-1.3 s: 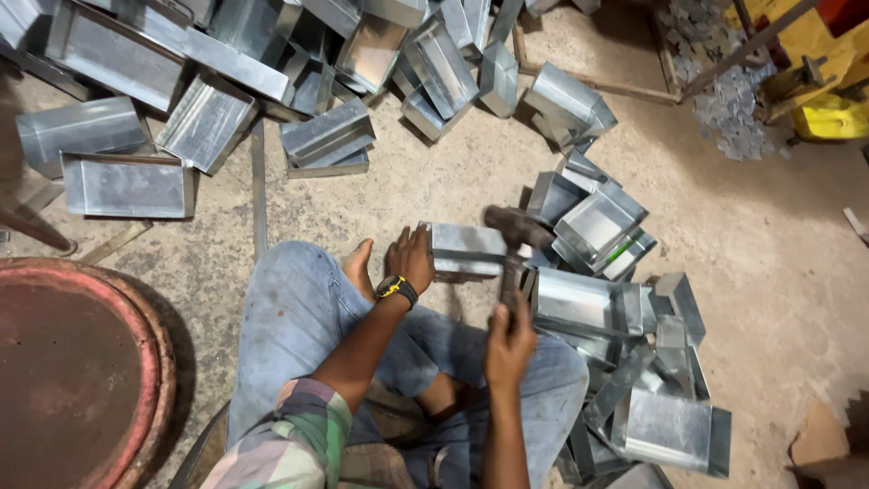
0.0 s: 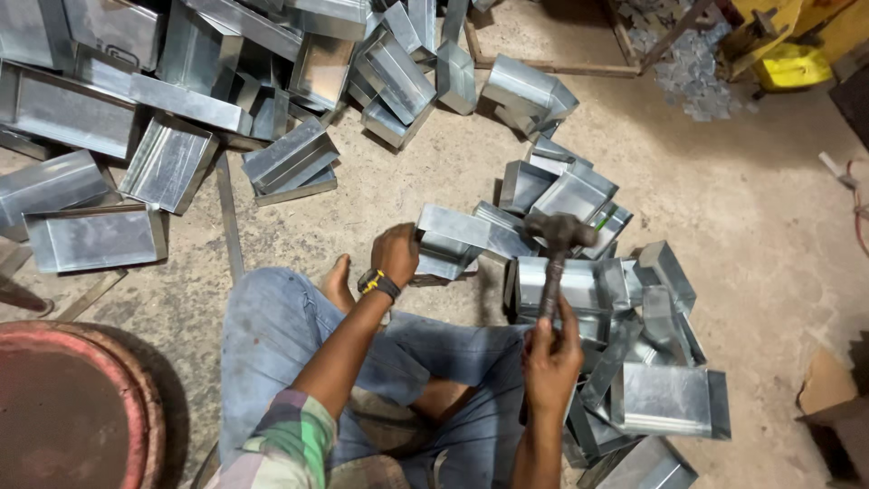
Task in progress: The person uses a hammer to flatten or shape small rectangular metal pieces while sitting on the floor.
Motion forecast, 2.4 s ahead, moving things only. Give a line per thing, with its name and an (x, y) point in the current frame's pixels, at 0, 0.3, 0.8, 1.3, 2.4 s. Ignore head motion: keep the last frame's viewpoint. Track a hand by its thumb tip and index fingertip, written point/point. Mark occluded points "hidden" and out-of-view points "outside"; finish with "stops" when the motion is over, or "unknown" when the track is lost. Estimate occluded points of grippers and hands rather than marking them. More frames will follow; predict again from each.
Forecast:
dark metal hammer: (554, 276) (699, 290) (532, 259) (502, 267) (496, 237)
rectangular sheet-metal tray: (449, 240) (430, 246) (426, 246) (427, 244) (457, 245)
left hand: (414, 238)/(417, 224) (426, 256)/(426, 236) (420, 243)/(426, 235) (420, 243)/(424, 234) (428, 266)/(417, 246)
right hand: (537, 321)/(554, 297) (609, 337)/(647, 316) (527, 298)/(543, 286) (494, 296)/(513, 289) (496, 292)/(509, 260)

